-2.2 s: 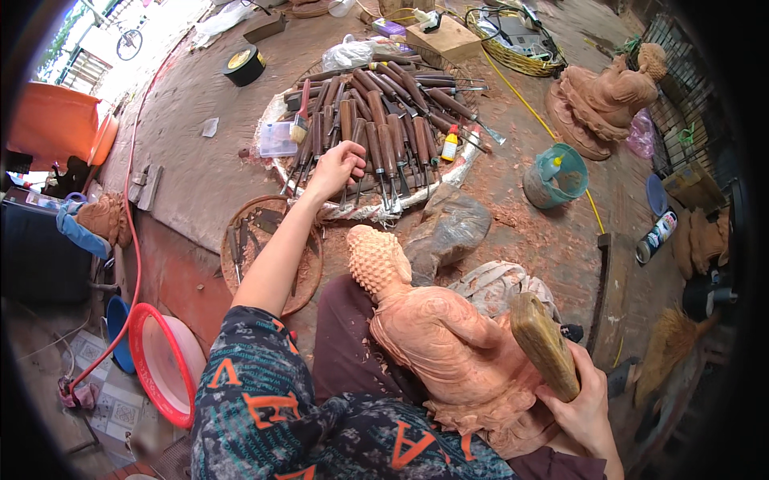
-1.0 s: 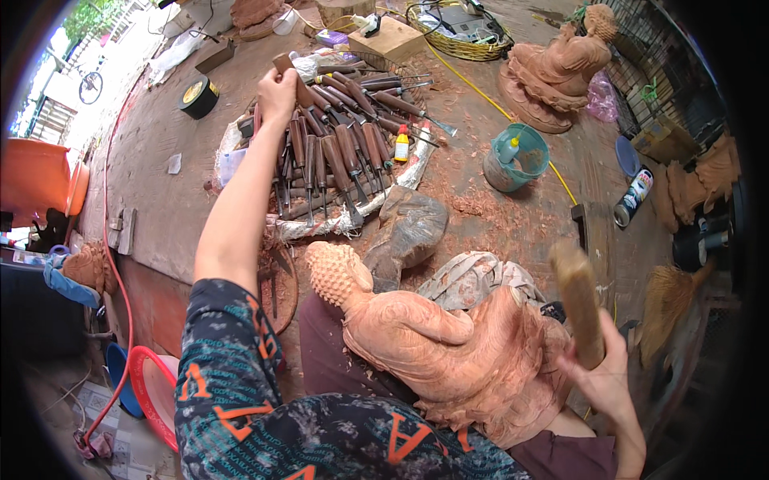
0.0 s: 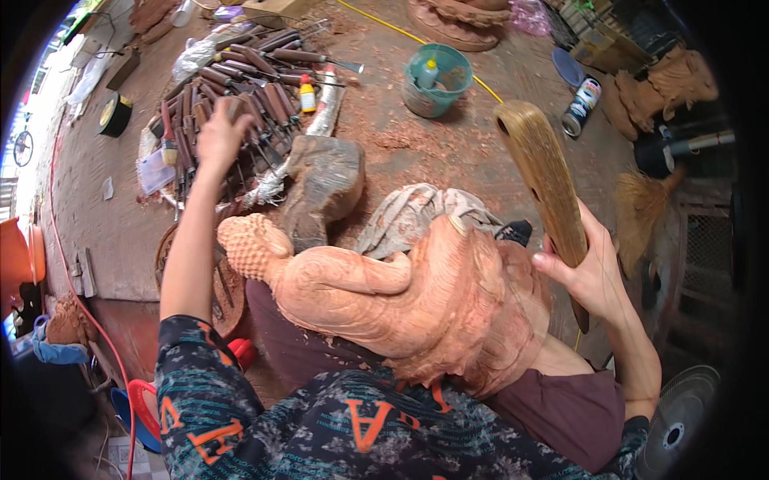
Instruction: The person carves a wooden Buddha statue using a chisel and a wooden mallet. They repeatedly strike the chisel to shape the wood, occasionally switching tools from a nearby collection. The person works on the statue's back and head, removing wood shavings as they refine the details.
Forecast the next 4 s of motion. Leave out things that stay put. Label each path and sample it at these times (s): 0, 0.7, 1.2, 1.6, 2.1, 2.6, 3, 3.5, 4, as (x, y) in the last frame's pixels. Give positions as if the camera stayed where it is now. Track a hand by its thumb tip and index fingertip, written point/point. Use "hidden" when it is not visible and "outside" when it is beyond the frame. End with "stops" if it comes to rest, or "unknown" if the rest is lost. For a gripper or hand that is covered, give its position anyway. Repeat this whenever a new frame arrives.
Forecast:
long wooden mallet: (550, 198) (555, 122) (551, 76) (637, 150) (644, 147) (664, 153) (551, 129) (639, 142) (669, 147)
flat chisel with wooden handle: (236, 116) (392, 223) (427, 247) (455, 250) (445, 251) (456, 250) (465, 246) (473, 221) (469, 214)
left hand: (250, 113)/(230, 99) (270, 104)/(331, 117) (416, 137)/(404, 160) (482, 156)/(461, 185) (470, 143)/(449, 179) (495, 155)/(475, 191) (466, 133)/(469, 182) (528, 144)/(499, 191) (523, 138)/(486, 188)
right hand: (534, 264)/(542, 201) (535, 171)/(537, 96) (587, 171)/(540, 54) (625, 164)/(600, 72) (617, 184)/(605, 129) (624, 190)/(617, 137) (616, 191)/(612, 136) (615, 184)/(616, 128) (616, 178)/(621, 125)

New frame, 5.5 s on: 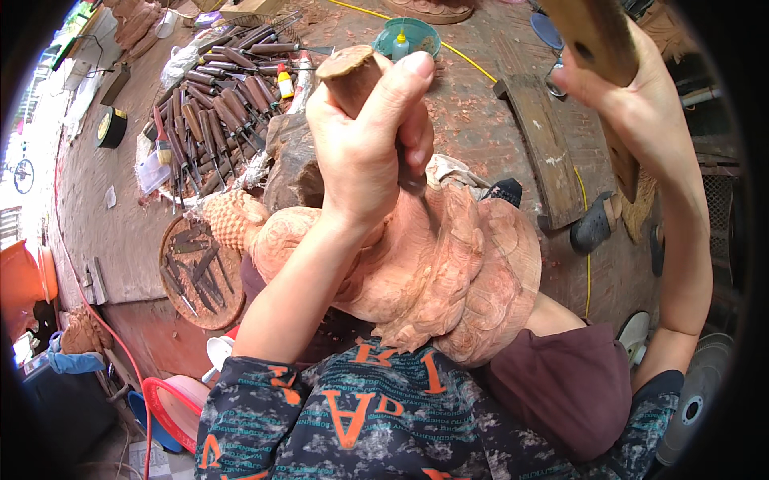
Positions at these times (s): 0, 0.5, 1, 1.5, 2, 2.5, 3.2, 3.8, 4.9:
long wooden mallet: (603, 50) (539, 33) (576, 45) (569, 15) (578, 30) (580, 24) (550, 98) (561, 113) (560, 98)
flat chisel with wooden handle: (387, 138) (434, 123) (317, 190) (385, 163) (295, 237) (347, 168) (428, 141) (425, 142) (443, 153)
left hand: (414, 43)/(399, 106) (477, 56)/(460, 93) (309, 63)/(313, 133) (454, 111)/(420, 151) (267, 121)/(284, 163) (280, 60)/(320, 81) (466, 58)/(448, 70) (463, 66)/(448, 77) (489, 77)/(475, 87)
right hand: (557, 82)/(564, 30) (561, 61)/outside (555, 91)/(542, 48) (547, 69)/(522, 15) (543, 91)/(530, 40) (494, 47)/outside (510, 94)/(510, 74) (521, 95)/(514, 65) (537, 110)/(522, 63)

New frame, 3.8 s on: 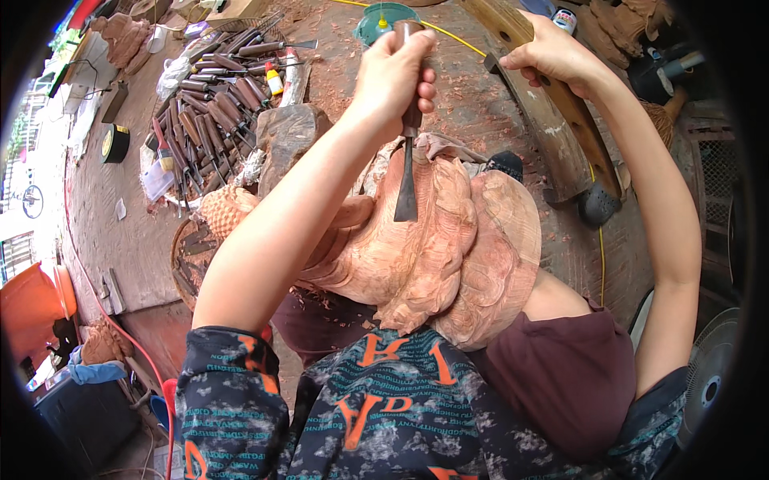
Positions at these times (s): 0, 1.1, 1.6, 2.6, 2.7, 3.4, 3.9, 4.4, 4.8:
long wooden mallet: (550, 78) (547, 62) (557, 71) (569, 95) (570, 95) (565, 82) (559, 81) (561, 85) (519, 45)
flat chisel with wooden handle: (410, 120) (427, 129) (430, 134) (417, 135) (417, 136) (429, 139) (427, 137) (426, 151) (425, 136)
left hand: (438, 39)/(425, 53) (463, 46)/(453, 59) (470, 50)/(456, 64) (465, 50)/(450, 66) (458, 42)/(443, 60) (479, 50)/(468, 66) (472, 50)/(459, 64) (475, 56)/(460, 72) (465, 49)/(449, 59)
right hand: (506, 64)/(496, 35) (524, 76)/(503, 31) (537, 89)/(514, 45) (527, 80)/(516, 49) (522, 74)/(514, 45) (530, 81)/(518, 42) (519, 74)/(527, 59) (525, 76)/(530, 60) (530, 73)/(519, 37)

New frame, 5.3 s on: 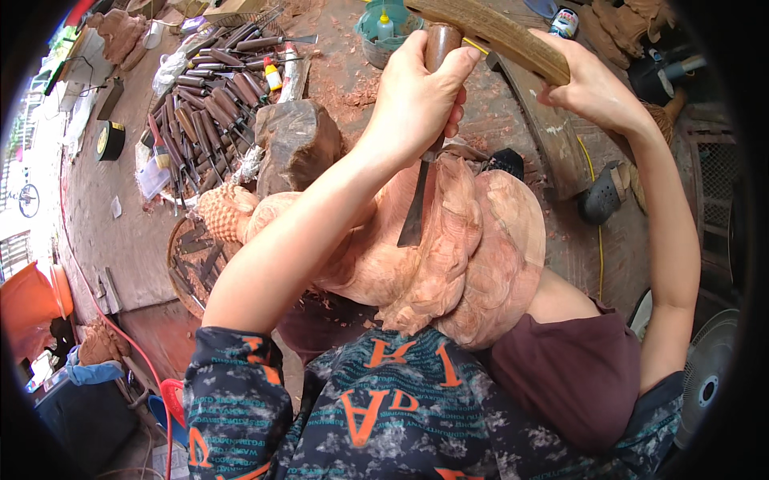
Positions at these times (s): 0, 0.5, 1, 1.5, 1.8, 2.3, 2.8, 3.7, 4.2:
long wooden mallet: (529, 50) (579, 89) (532, 49) (530, 61) (563, 64) (652, 28) hidden (599, 33) (617, 146)
flat chisel with wooden handle: (431, 139) (429, 136) (435, 145) (420, 175) (325, 180) (329, 191) (336, 186) (353, 191) (278, 282)
left hand: (476, 50)/(459, 61) (474, 44)/(456, 58) (485, 52)/(464, 64) (469, 63)/(456, 88) (259, 65)/(290, 100) (312, 78)/(300, 113) (326, 78)/(311, 118) (384, 99)/(364, 127) (217, 203)/(233, 221)
right hand: (544, 82)/(528, 33) (540, 62)/(528, 20) (540, 79)/(523, 34) (558, 99)/(525, 38) (537, 88)/(506, 9) unknown

